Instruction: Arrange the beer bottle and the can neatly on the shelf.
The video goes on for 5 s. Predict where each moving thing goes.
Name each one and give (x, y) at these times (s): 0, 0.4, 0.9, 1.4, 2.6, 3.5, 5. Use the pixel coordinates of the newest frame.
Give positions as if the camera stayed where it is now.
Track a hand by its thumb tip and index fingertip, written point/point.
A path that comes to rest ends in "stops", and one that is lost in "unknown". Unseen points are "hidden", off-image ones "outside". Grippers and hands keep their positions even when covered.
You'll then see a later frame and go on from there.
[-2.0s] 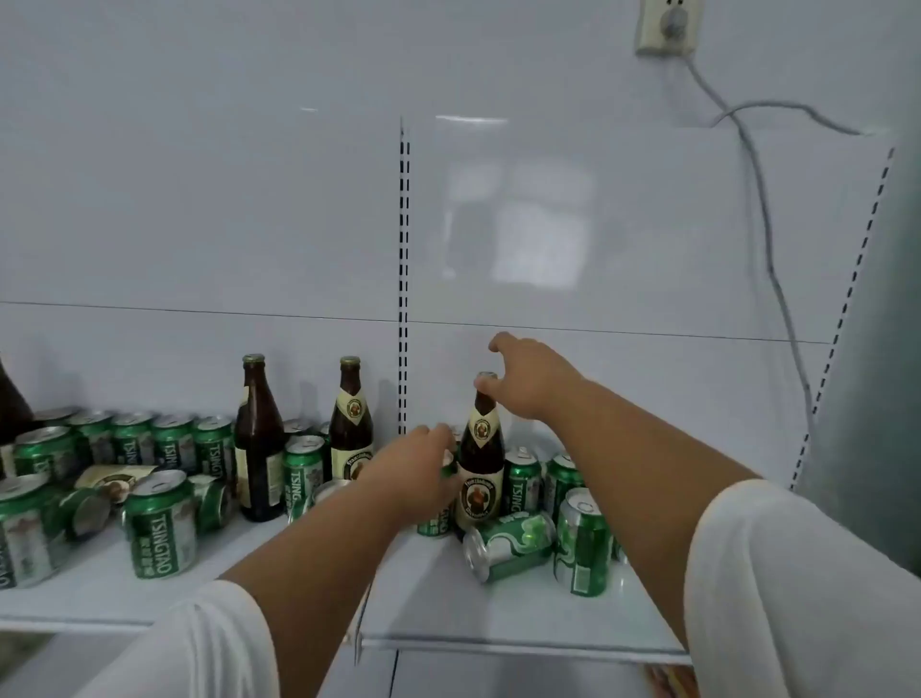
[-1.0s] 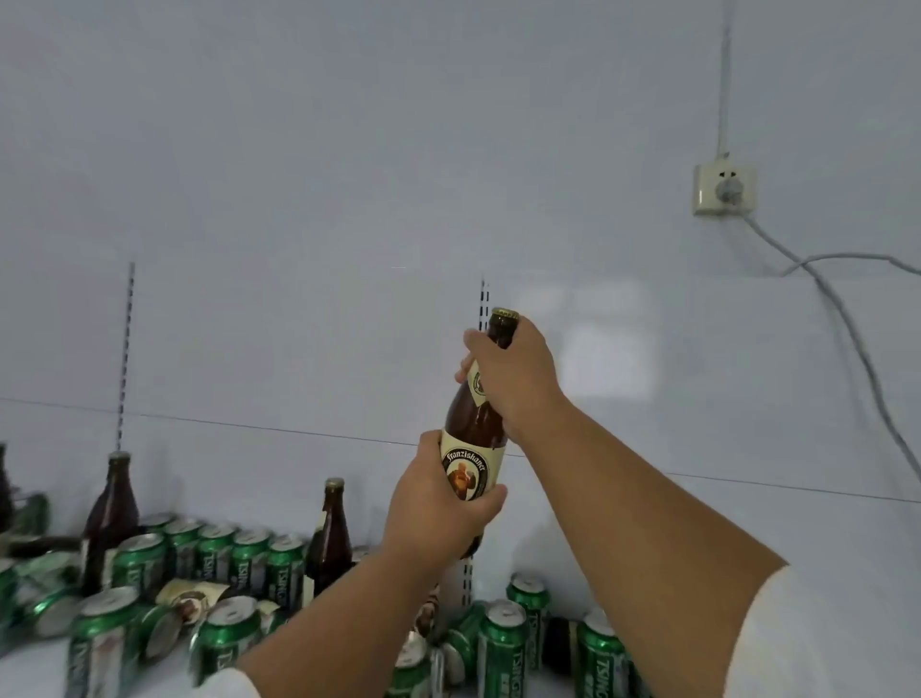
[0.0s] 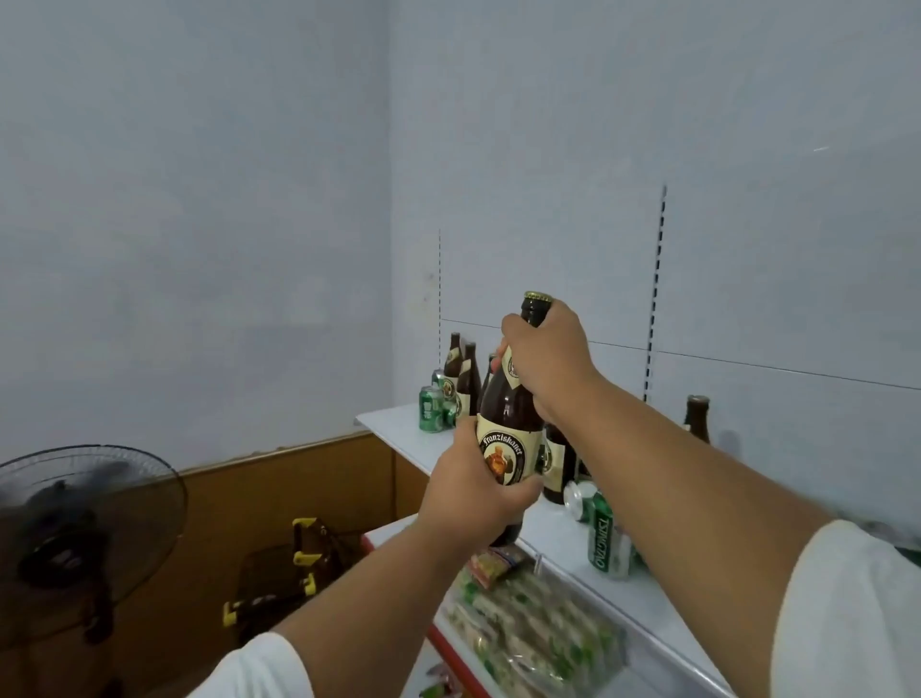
brown beer bottle with cream label: (511, 425) (408, 395) (400, 381) (433, 389) (418, 381) stops
left hand: (545, 481)/(499, 429) (429, 429)/(402, 401) (412, 408)/(401, 392) (445, 418)/(433, 400) (418, 402)/(429, 384) (417, 405)/(417, 397) (464, 403)/(470, 399)
right hand: (509, 328)/(511, 325) (408, 334)/(411, 332) (402, 339)/(408, 338) (433, 352)/(437, 354) (418, 360)/(420, 363) (421, 365)/(420, 371) unknown

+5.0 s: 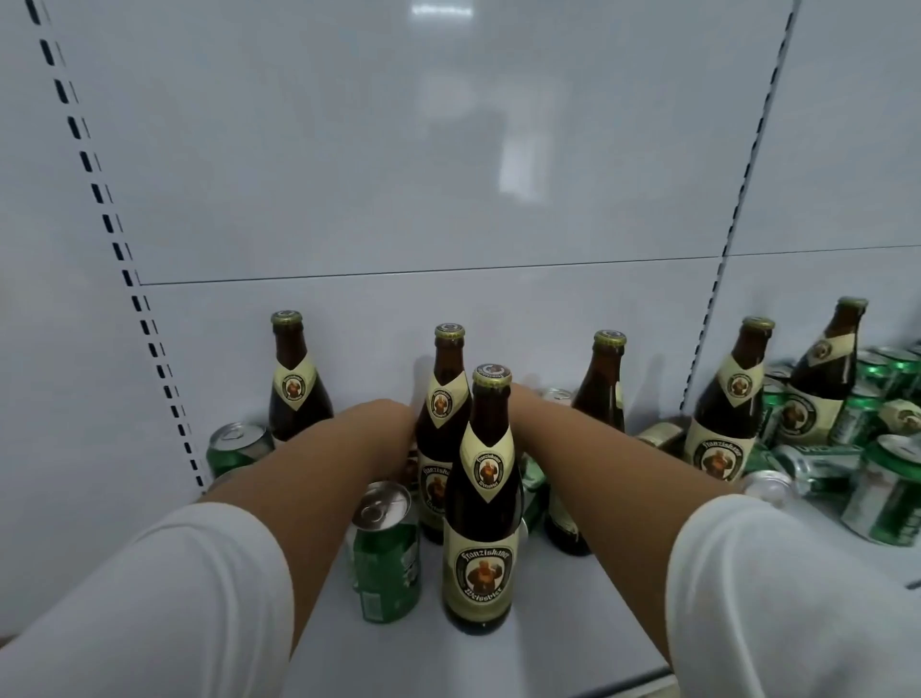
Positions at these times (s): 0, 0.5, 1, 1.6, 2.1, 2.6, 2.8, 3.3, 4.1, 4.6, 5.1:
brown beer bottle with cream label: (410, 468) (411, 442) (412, 415) (425, 370) (416, 372) (397, 402) (400, 409) stops
brown beer bottle with cream label: (596, 410) (596, 410) (596, 410) (596, 410) (596, 410) (596, 410) (596, 410) (596, 410) (609, 454) (770, 459) (841, 464)

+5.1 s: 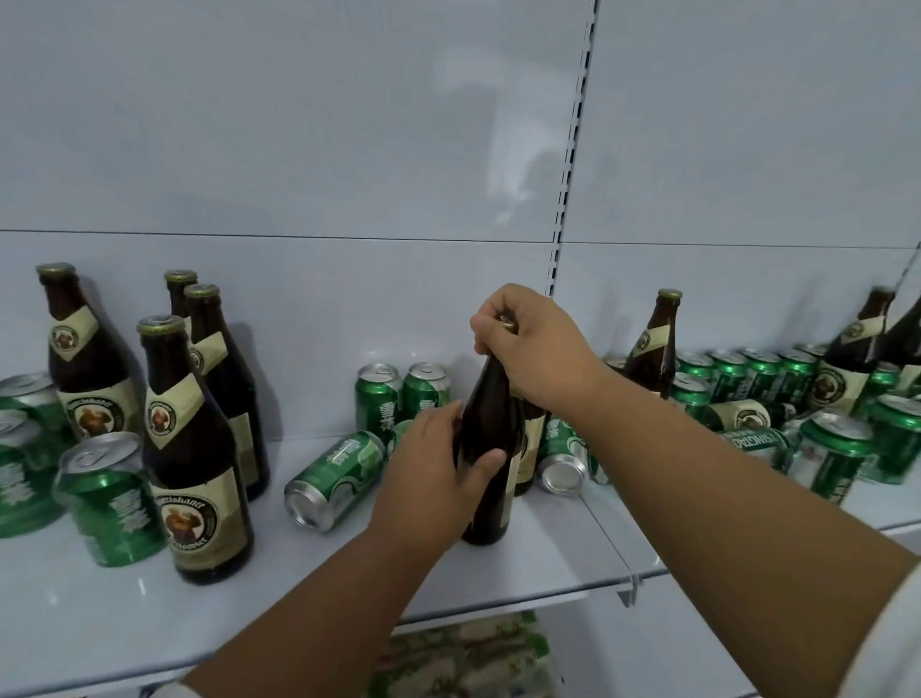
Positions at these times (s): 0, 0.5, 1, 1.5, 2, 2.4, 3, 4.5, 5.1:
green Sprite can: (335, 481) (362, 450) (354, 447) (359, 437) (355, 445) stops
green Sprite can: (399, 436) (399, 436) (399, 436) (399, 436) (414, 485) (392, 482) (385, 476) (418, 455) (418, 455)
left hand: (501, 448)/(478, 409) (358, 478)/(352, 446) (356, 469)/(334, 424) (369, 467)/(350, 414) (406, 505)/(414, 491) (406, 503)/(375, 497) (401, 533)/(363, 471) (574, 523)/(572, 489) (590, 483)/(590, 483)
right hand: (479, 317)/(482, 329) (401, 372)/(402, 368) (371, 413)/(380, 428) (388, 403)/(372, 405) (398, 439)/(406, 447) (413, 450)/(410, 462) (383, 413)/(399, 410) (593, 427)/(570, 411) (582, 443)/(576, 441)

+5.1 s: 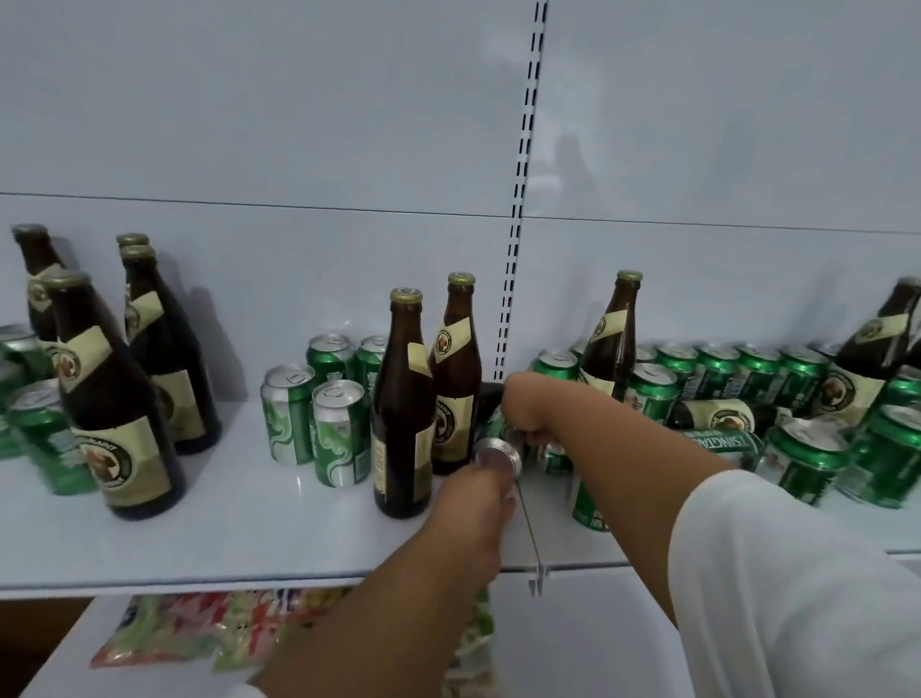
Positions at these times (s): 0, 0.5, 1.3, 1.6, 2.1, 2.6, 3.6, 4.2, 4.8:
green Sprite can: (499, 443) (511, 430) (314, 479) (294, 462) (304, 448) (298, 465) stops
brown beer bottle with cream label: (488, 399) (488, 399) (488, 399) (488, 399) (488, 399) (488, 399) (481, 398) (487, 353) (499, 347)
left hand: (509, 468)/(509, 468) (506, 478)/(506, 471) (322, 521)/(307, 555) (306, 494)/(253, 524) (300, 487)/(275, 508) (491, 487)/(504, 449) (524, 445)/(484, 402) (536, 428)/(496, 373) (526, 401)/(474, 366)
right hand: (519, 428)/(518, 426) (525, 375)/(537, 379) (284, 455)/(305, 465) (261, 428)/(277, 434) (314, 439)/(316, 439) (514, 382)/(511, 373) (502, 403)/(492, 389) (501, 345)/(501, 323) (483, 293)/(498, 279)

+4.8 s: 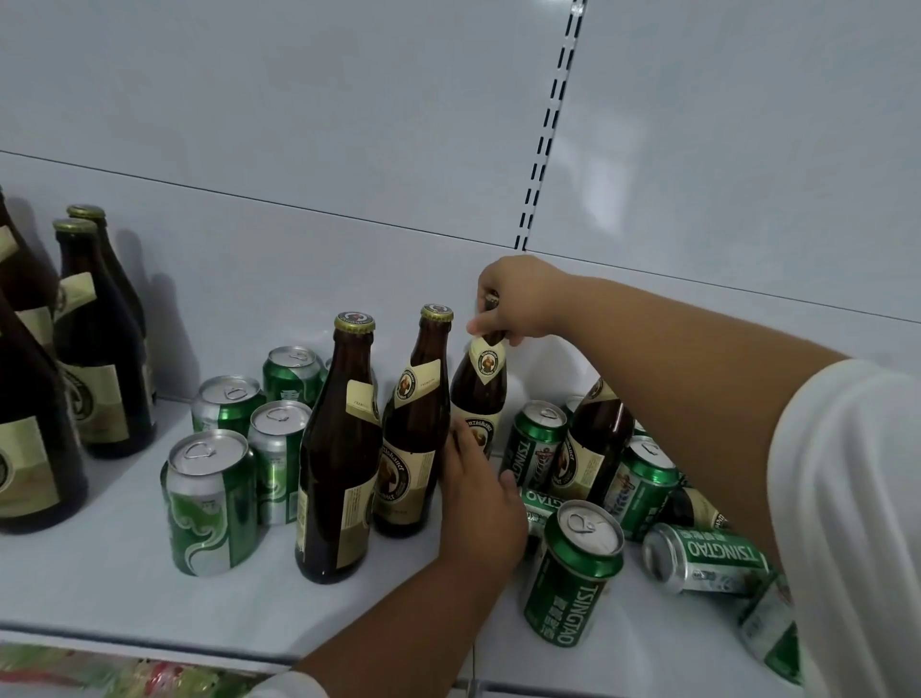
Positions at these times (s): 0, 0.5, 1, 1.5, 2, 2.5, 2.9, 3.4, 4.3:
green Tsingtao beer can: (538, 514) (538, 514) (529, 511) (533, 507) (543, 501) (541, 491) (552, 475) stops
green Tsingtao beer can: (691, 565) (691, 565) (691, 565) (691, 565) (691, 565) (691, 565) (691, 565) (691, 565) (683, 521)
left hand: (498, 461)/(445, 410) (501, 471)/(466, 415) (528, 533)/(544, 498) (526, 528)/(531, 480) (536, 560)/(535, 501) (527, 532)/(535, 496) (577, 457)/(615, 449) (696, 526)/(686, 540) (690, 550)/(650, 468)
right hand: (467, 329)/(487, 315) (465, 321)/(489, 294) (520, 389)/(536, 391) (616, 502)/(617, 508) (617, 475)/(612, 474) (626, 447)/(592, 444) (714, 478)/(695, 486) (758, 507)/(748, 517) (733, 477)/(703, 460)

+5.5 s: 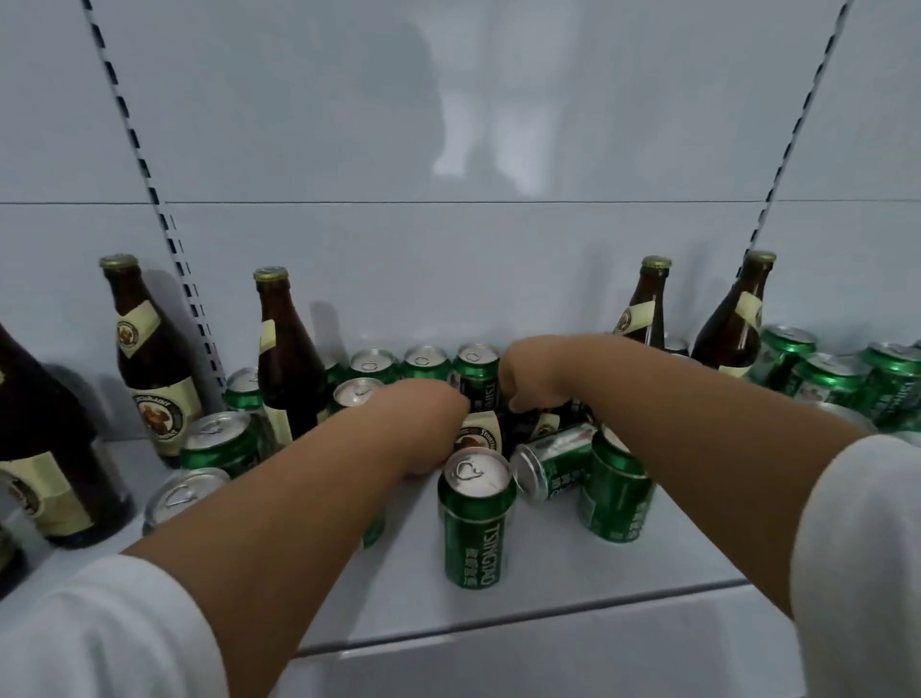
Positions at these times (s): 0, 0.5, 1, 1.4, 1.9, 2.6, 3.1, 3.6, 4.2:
brown beer bottle with cream label: (486, 432) (475, 439) (481, 433) (484, 384) (474, 371) (459, 349) stops
green Tsingtao beer can: (554, 463) (554, 463) (554, 463) (554, 463) (554, 463) (554, 463) (554, 463) (572, 441) (582, 425)
left hand: (437, 428)/(449, 420) (442, 421)/(441, 415) (447, 420)/(447, 414) (470, 421)/(455, 380) (480, 439)/(458, 401) (457, 364)/(430, 368) (563, 409)/(543, 416) (555, 460)/(567, 392) (568, 449)/(558, 376)
right hand: (513, 403)/(527, 399) (526, 428)/(517, 411) (524, 416)/(524, 398) (571, 375)/(544, 353) (505, 320)/(501, 283) (457, 312)/(452, 262) (600, 384)/(581, 363) (581, 355)/(575, 404) (600, 386)/(576, 362)

